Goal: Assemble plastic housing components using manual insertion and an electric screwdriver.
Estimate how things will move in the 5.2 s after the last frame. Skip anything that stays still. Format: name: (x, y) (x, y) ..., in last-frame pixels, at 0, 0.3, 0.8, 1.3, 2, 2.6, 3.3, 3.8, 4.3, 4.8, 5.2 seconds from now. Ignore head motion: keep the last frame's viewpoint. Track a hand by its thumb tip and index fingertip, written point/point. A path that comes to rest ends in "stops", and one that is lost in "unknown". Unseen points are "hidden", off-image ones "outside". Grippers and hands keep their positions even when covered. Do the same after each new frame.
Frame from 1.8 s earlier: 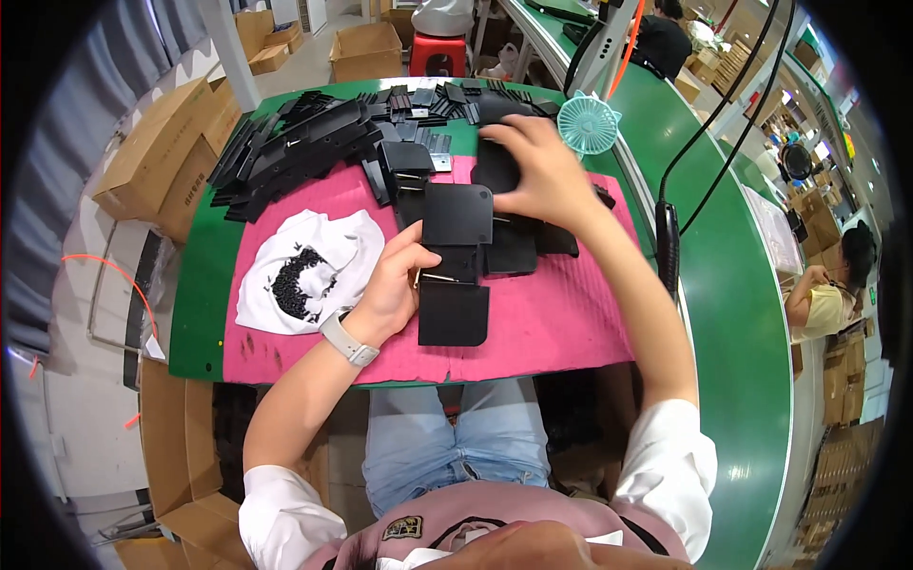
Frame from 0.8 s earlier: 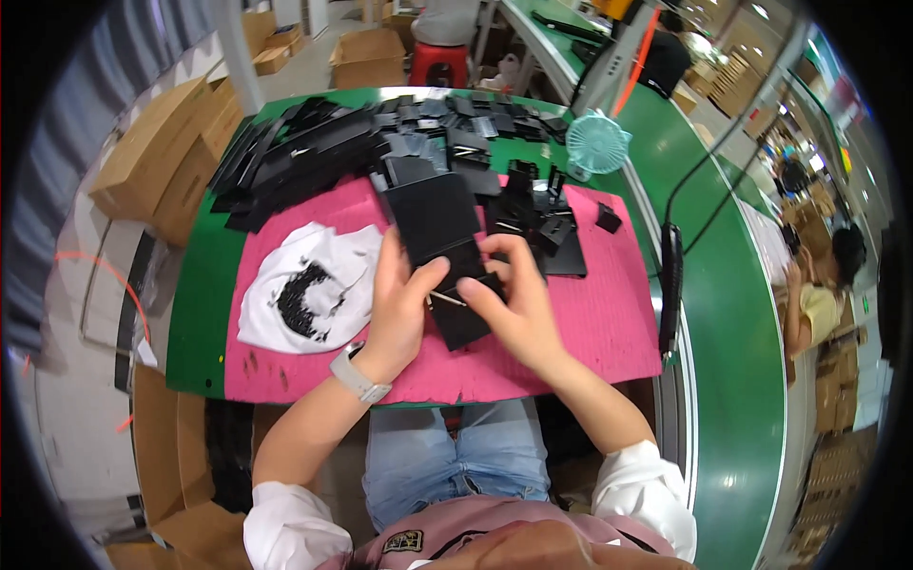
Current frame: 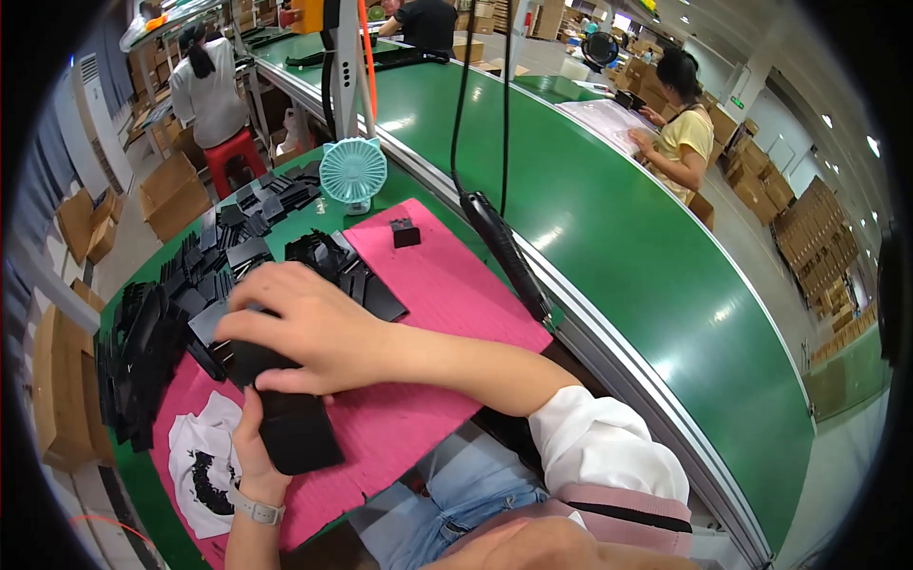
black hinged plastic housing: (281, 399) (256, 399) (283, 390) (282, 401) (286, 402) (281, 403) (283, 401) (288, 403) (289, 404) stops
thin metal hinge pin: (268, 399) (259, 389) (279, 379) (290, 420) (297, 418) (294, 420) (293, 398) (285, 402) (285, 407) hidden hidden
left hand: (248, 385)/(301, 370) (221, 403)/(254, 375) (241, 395)/(279, 373) (252, 396)/(285, 373) (258, 394)/(288, 368) (255, 395)/(285, 371) (251, 394)/(285, 381) (249, 403)/(284, 385) (255, 407)/(290, 387) (260, 403)/(291, 400) (259, 403)/(291, 406)
right hand: (268, 379)/(236, 339) (281, 400)/(291, 381) (301, 390)/(294, 384) (307, 412)/(301, 406) (308, 416)/(312, 409) (305, 418)/(311, 409) (312, 396)/(303, 387) (306, 393)/(293, 389) (315, 406)/(298, 396) (313, 405)/(305, 396) (317, 406)/(306, 398)

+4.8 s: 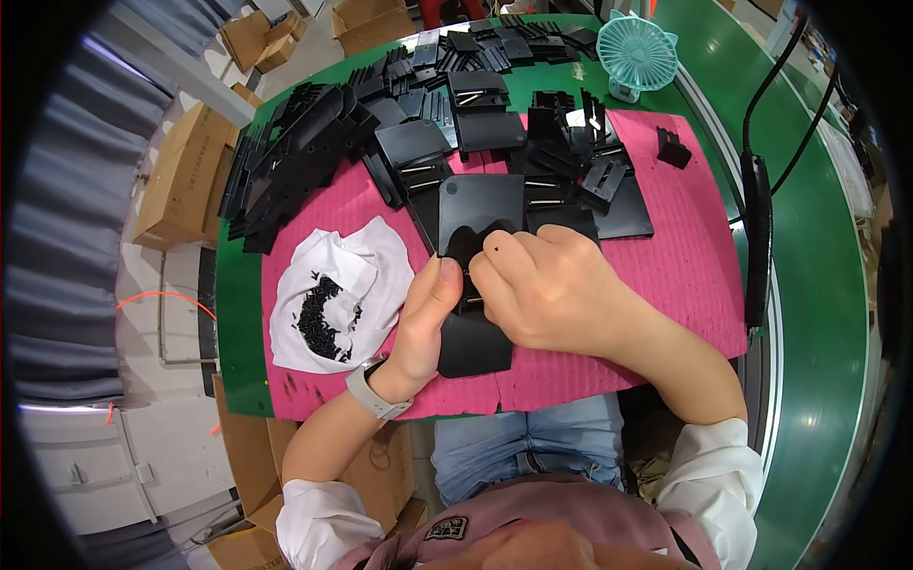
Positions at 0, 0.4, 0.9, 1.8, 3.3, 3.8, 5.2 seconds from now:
black hinged plastic housing: (478, 275) (482, 279) (485, 279) (506, 292) (494, 275) (486, 261) (476, 330)
thin metal hinge pin: hidden hidden hidden (516, 288) (499, 262) hidden hidden
small black cover plate: hidden hidden hidden (509, 44) (532, 223) (481, 272) (469, 344)
left hand: (443, 257)/(479, 267) (441, 257)/(475, 274) (458, 267)/(485, 267) (489, 267)/(508, 264) (463, 242)/(486, 244) (458, 244)/(474, 225) (341, 270)/(348, 268)
right hand: (504, 285)/(504, 274) (509, 289)/(506, 277) (512, 286)/(522, 284) (536, 61)/(518, 37) (548, 231)/(525, 221) (504, 292)/(503, 256) (728, 220)/(751, 200)

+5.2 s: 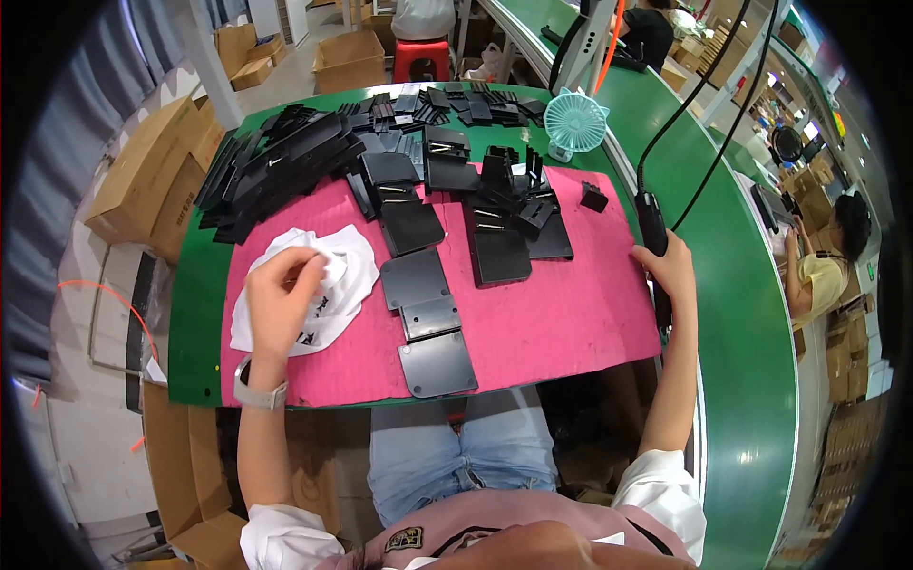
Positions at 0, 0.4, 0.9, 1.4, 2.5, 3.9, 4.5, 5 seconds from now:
black electric screwdriver: (656, 254) (621, 167) (611, 265) (610, 275) (531, 228) (606, 219) (593, 221) (528, 228)
tiny black screw: hidden (443, 233) (459, 291) (459, 293) hidden hidden hidden hidden
tiny black screw: hidden hidden hidden hidden hidden (395, 322) (410, 341) hidden
left hand: (317, 260)/(321, 260) (421, 222)/(435, 226) (447, 293)/(461, 286) (448, 297)/(461, 289) (401, 316)/(396, 287) (394, 317)/(395, 312) (406, 339)/(397, 332) (384, 298)/(378, 287)
right hand: (637, 252)/(659, 238) (632, 156)/(588, 98) (697, 302)/(666, 216) (680, 329)/(655, 237) (466, 276)/(474, 226) (584, 186)/(544, 164) (553, 212)/(513, 186) (492, 254)/(471, 205)

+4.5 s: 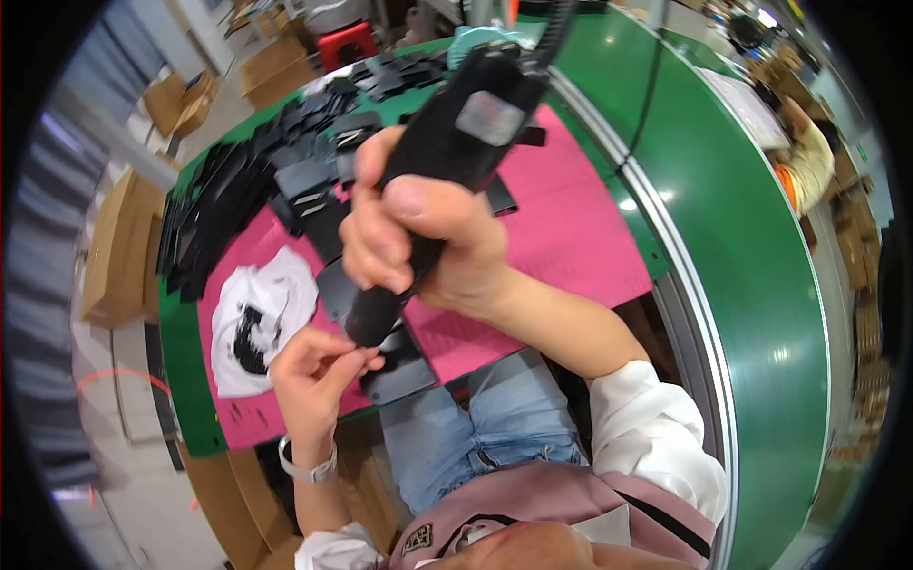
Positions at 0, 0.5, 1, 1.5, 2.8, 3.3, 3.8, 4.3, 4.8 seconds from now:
small black cover plate: (360, 326) (360, 326) hidden hidden hidden (383, 325) (385, 328) stops
black electric screwdriver: (439, 188) (242, 294) (270, 305) (264, 292) (298, 272) (607, 176) (612, 156) (636, 208) (636, 208)
left hand: (354, 349)/(345, 344) (328, 311)/(327, 297) (345, 320)/(352, 324) (348, 321)/(350, 312) (348, 320)/(343, 303) (356, 321)/(348, 299) (365, 331)/(347, 302) (370, 334)/(353, 302) (379, 338)/(358, 305)
right hand: (406, 188)/(363, 170) (332, 273)/(315, 216) (266, 388)/(237, 322) (263, 369)/(251, 319) (284, 373)/(256, 302) (592, 172)/(613, 124) (612, 166)/(631, 126) (506, 67)/(522, 23) (496, 38)/(502, 38)

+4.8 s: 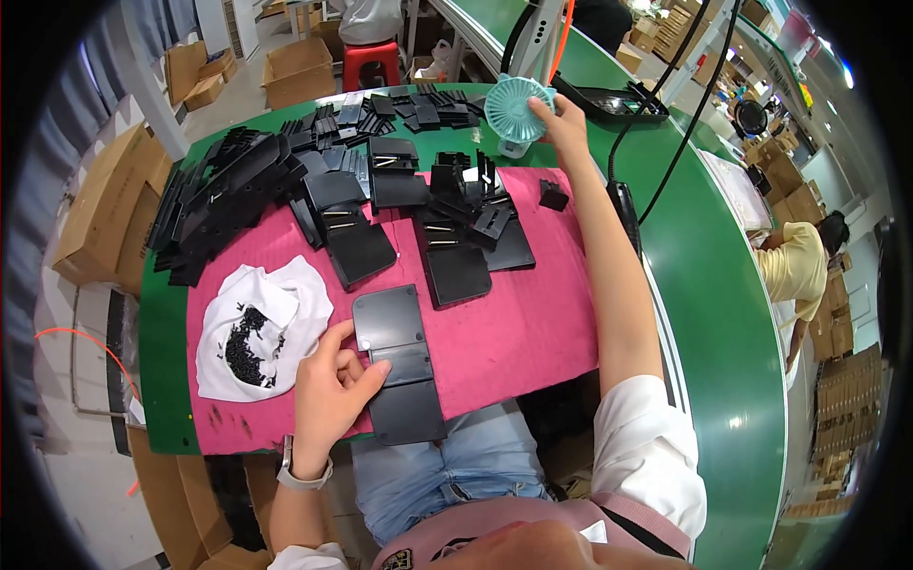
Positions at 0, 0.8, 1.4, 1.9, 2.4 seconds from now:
teal portable fan: (518, 110) (566, 125) (600, 178) (590, 196) (585, 189)
right hand: (530, 99)/(533, 100) (602, 106)/(566, 96) (632, 172)/(635, 119) (621, 182)/(613, 134) (619, 175)/(609, 132)

